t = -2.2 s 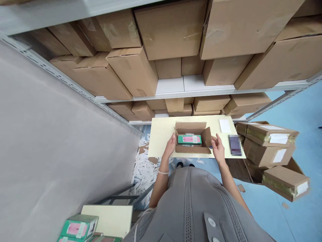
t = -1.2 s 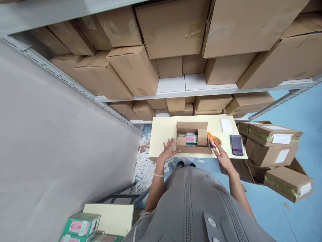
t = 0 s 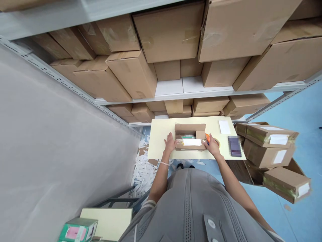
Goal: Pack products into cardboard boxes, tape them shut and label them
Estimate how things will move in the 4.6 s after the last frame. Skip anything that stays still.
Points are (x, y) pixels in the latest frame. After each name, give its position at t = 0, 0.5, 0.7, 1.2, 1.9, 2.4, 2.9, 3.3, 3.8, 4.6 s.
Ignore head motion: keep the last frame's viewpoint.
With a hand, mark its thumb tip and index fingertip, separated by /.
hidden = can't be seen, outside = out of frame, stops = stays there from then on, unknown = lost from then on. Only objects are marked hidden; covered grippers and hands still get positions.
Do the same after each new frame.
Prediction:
orange and blue tape dispenser: (209, 139) (209, 139) (209, 139) (209, 139) (209, 139) (212, 140) (217, 137) (214, 137) (194, 141) (194, 136)
left hand: (177, 141)/(172, 132) (178, 138)/(181, 123) (176, 139)/(180, 129) (182, 145)/(182, 137) (189, 146)/(188, 138) (190, 146)/(189, 137) (191, 147)/(188, 137) (192, 132)/(194, 127) (187, 132)/(186, 133) (167, 131)/(166, 134)
right hand: (203, 141)/(209, 133) (199, 138)/(198, 123) (201, 141)/(199, 129) (199, 148)/(198, 139) (201, 147)/(200, 140) (208, 146)/(209, 143) (219, 143)/(218, 141) (221, 148)/(217, 143) (206, 145)/(203, 142) (198, 132)/(204, 134)

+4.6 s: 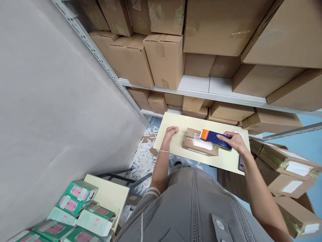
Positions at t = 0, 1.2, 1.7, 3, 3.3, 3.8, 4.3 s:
orange and blue tape dispenser: (216, 139) (217, 140) (216, 141) hidden (250, 151) (233, 149) (230, 150)
left hand: (182, 128)/(179, 130) (184, 136)/(179, 136) (191, 138)/(187, 131) unknown

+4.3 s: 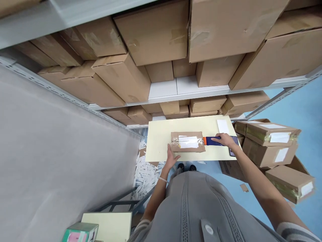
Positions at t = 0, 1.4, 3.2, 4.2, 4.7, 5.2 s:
small cardboard box with white labels: (188, 142) (175, 139) (184, 131) (186, 131) (186, 134) (187, 135)
orange and blue tape dispenser: (215, 141) (198, 148) hidden (202, 146) (205, 145) (206, 155)
left hand: (180, 153)/(169, 143) (187, 151)/(188, 139) (182, 145)/(181, 132) (188, 149)/(196, 142) (197, 150)/(199, 142) (199, 147)/(200, 139)
right hand: (211, 139)/(216, 140) (201, 147)/(201, 144) unknown

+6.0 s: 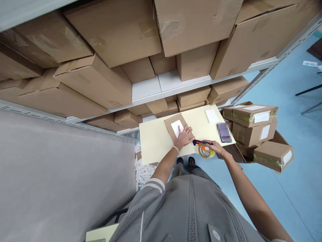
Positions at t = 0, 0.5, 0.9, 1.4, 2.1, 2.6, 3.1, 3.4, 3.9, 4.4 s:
orange and blue tape dispenser: (204, 149) (202, 143) (201, 145) (201, 146) (199, 146) (197, 143) (199, 149) (201, 157) (194, 150) (190, 157)
right hand: (204, 145)/(202, 142) (199, 142)/(199, 137) (198, 144)/(199, 139) (196, 144)/(197, 139) (196, 149)/(198, 141) (193, 143)/(195, 139) (197, 153)/(199, 144) (199, 158)/(201, 150) (191, 145)/(192, 143) (193, 149)/(191, 151)

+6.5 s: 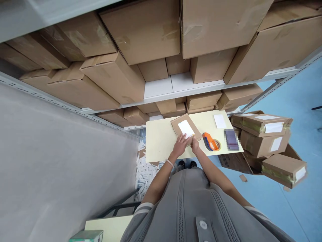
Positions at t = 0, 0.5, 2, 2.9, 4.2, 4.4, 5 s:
small cardboard box with white labels: (186, 130) (187, 130) (186, 135) (183, 134) (180, 135) stops
left hand: (186, 144)/(190, 138) (177, 125)/(176, 119) (167, 141)/(169, 137) (182, 141)/(182, 133) (197, 136)/(200, 126) (207, 140)/(210, 130) (217, 127)/(218, 117)

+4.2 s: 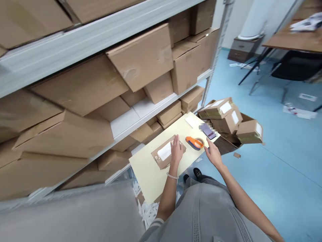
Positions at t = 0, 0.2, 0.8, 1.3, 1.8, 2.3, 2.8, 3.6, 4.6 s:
left hand: (180, 144)/(178, 135) (190, 143)/(188, 134) (191, 128)/(188, 120) (193, 130)/(188, 124) (193, 128)/(188, 123) (194, 122)/(191, 119) (193, 117)/(192, 115) (195, 117)/(195, 116) (194, 118)/(196, 119)
right hand: (205, 147)/(206, 137) (212, 151)/(214, 141) (201, 123)/(201, 117) (194, 127)/(188, 122) (195, 123)/(192, 124) (195, 118)/(194, 119) (196, 115)/(194, 116) (197, 114)/(194, 114) (199, 114)/(199, 115)

